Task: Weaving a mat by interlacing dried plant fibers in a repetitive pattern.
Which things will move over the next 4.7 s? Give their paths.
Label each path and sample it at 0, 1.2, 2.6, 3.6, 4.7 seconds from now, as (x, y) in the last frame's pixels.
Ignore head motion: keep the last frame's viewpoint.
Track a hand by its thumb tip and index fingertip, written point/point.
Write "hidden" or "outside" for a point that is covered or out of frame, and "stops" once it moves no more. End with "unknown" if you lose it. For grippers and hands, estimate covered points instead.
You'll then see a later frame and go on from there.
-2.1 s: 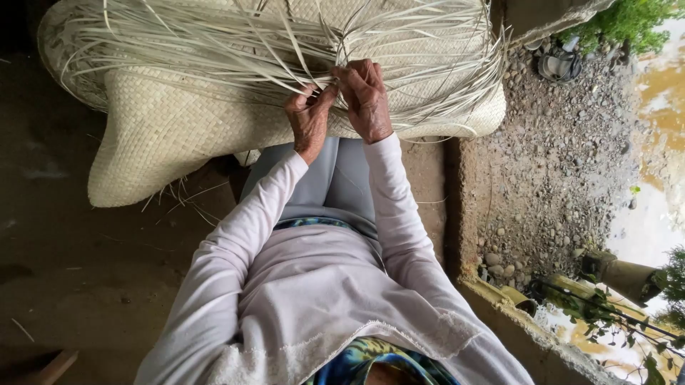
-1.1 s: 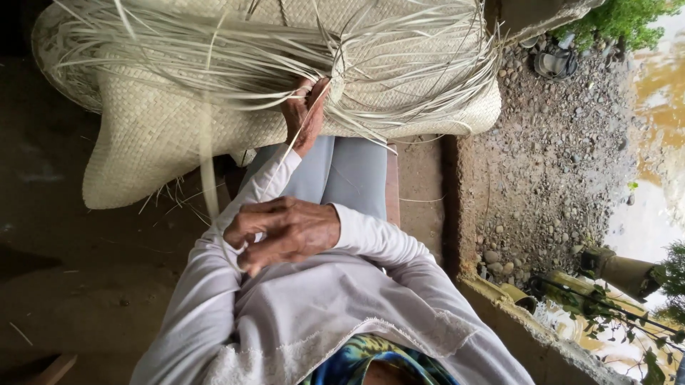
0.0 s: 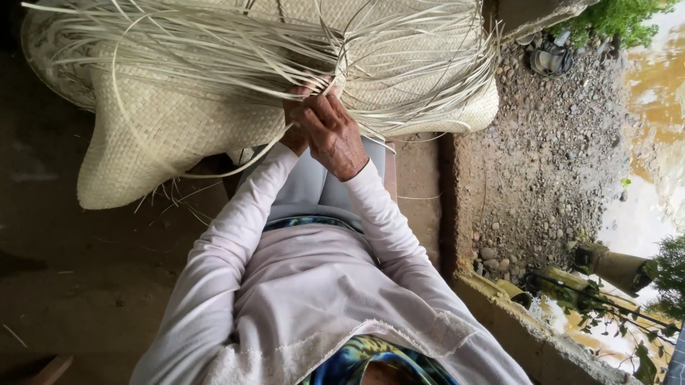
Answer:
left hand: (324, 82)/(321, 76) (330, 151)/(323, 142) (320, 71)/(315, 85) (306, 84)/(302, 95) (306, 96)/(308, 98)
right hand: (298, 118)/(297, 117) (344, 100)/(346, 81) (336, 99)/(337, 76) (329, 100)/(331, 77) (322, 100)/(315, 91)

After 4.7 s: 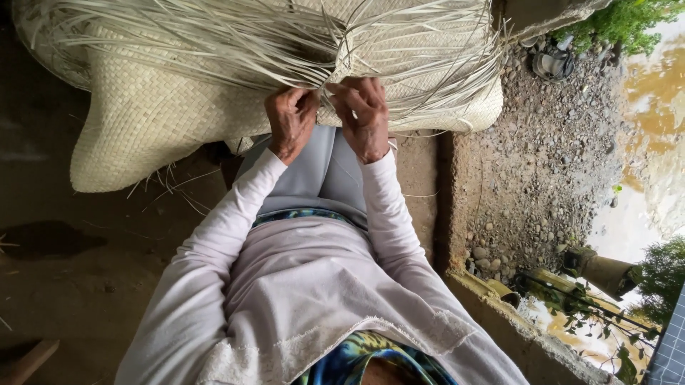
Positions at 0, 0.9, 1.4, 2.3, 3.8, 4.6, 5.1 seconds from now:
left hand: (314, 90)/(317, 92) (323, 101)/(311, 112) (317, 98)/(320, 99) (317, 92)/(319, 95) (320, 94)/(321, 93) (320, 91)/(315, 103) (314, 89)/(305, 107)
right hand: (332, 95)/(326, 86) (319, 100)/(320, 99) (322, 114)/(330, 112) (330, 106)/(332, 103) (323, 91)/(324, 82) (325, 108)/(335, 104) (330, 104)/(356, 116)

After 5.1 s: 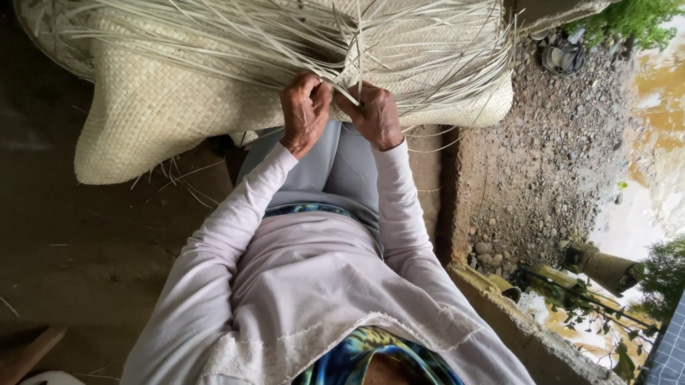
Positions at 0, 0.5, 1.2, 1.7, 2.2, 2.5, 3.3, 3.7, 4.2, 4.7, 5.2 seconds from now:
left hand: (321, 82)/(312, 101) (330, 83)/(324, 89) (331, 80)/(315, 99) (322, 78)/(311, 96) (327, 79)/(320, 94) (323, 78)/(308, 97) (331, 85)/(330, 81) (322, 79)/(311, 100) (321, 82)/(315, 87) (327, 80)/(317, 87) (325, 80)/(322, 86)
right hand: (337, 97)/(363, 110) (339, 104)/(347, 108) (335, 73)/(333, 69) (333, 95)/(336, 85) (340, 102)/(353, 95) (339, 95)/(365, 106) (325, 80)/(323, 72) (326, 81)/(327, 70) (331, 86)/(341, 85) (334, 103)/(341, 91) (340, 95)/(357, 104)

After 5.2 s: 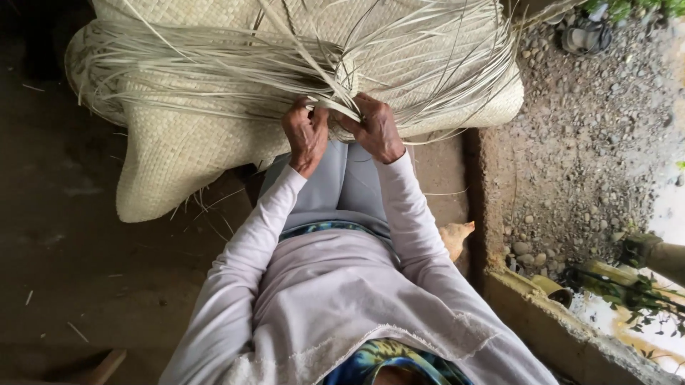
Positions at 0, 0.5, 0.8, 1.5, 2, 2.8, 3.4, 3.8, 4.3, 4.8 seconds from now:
left hand: (322, 103)/(319, 109) (327, 104)/(322, 103) (330, 105)/(325, 105) (325, 105)/(324, 102) (321, 104)/(321, 106) (324, 105)/(328, 104) (328, 109)/(325, 110) (333, 104)/(331, 110) (322, 104)/(320, 95) (327, 116)/(323, 110)
right hand: (335, 116)/(354, 122) (343, 123)/(365, 130) (336, 121)/(357, 128) (335, 103)/(349, 97) (324, 115)/(341, 104) (344, 113)/(350, 114) (338, 120)/(357, 128) (330, 106)/(344, 107) (320, 103)/(346, 106) (332, 127)/(336, 115)

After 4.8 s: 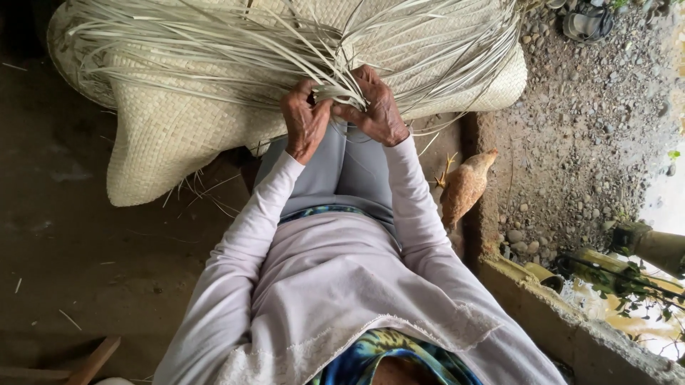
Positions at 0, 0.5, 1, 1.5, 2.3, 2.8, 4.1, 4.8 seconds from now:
bunch of pale dried plant fibers: (332, 71) (339, 73) (345, 74) (336, 65) (335, 72) (332, 64) (314, 70) (317, 68)
left hand: (327, 98)/(323, 91) (335, 87)/(330, 86) (333, 91)/(330, 92) (336, 94)/(335, 89) (330, 92)/(326, 90) (325, 84)/(317, 98) outside/(253, 18) (313, 98)/(303, 94)
right hand: (333, 107)/(337, 95) (355, 95)/(361, 89) (339, 106)/(353, 113) (328, 99)/(342, 100) (331, 105)/(335, 98) (418, 94)/(416, 98) (353, 115)/(341, 86) (348, 119)/(345, 78)

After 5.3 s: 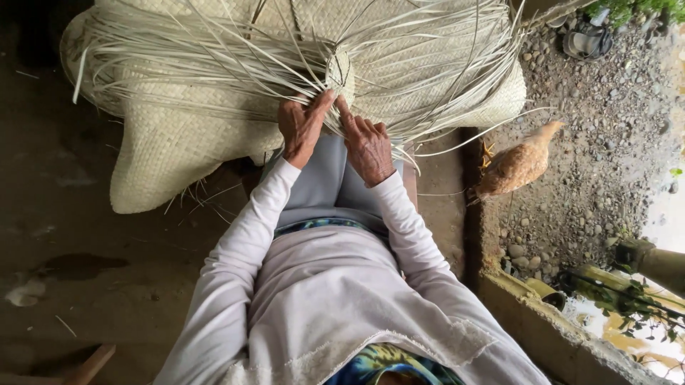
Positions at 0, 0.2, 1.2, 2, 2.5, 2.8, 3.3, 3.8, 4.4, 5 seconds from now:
bunch of pale dried plant fibers: (323, 75) (323, 75) (312, 81) (324, 86) (319, 91) (318, 92) (306, 80) (310, 88) (310, 91) (314, 94)
left hand: (327, 93)/(320, 98) (331, 91)/(327, 92) (322, 94)/(293, 78) (301, 92)/(298, 97) (301, 108)/(298, 110) (308, 112)/(307, 113) (305, 123)/(303, 128) (308, 122)/(307, 125) (310, 119)/(313, 122) (312, 115)/(314, 118)
right hand: (346, 135)/(342, 100) (331, 150)/(339, 104) (248, 254)/(231, 232) (341, 116)/(337, 113) (334, 120)/(334, 116) (332, 111)/(329, 107) (298, 116)/(294, 111) (306, 126)/(310, 122) (309, 130)/(304, 116) (312, 134)/(315, 132)

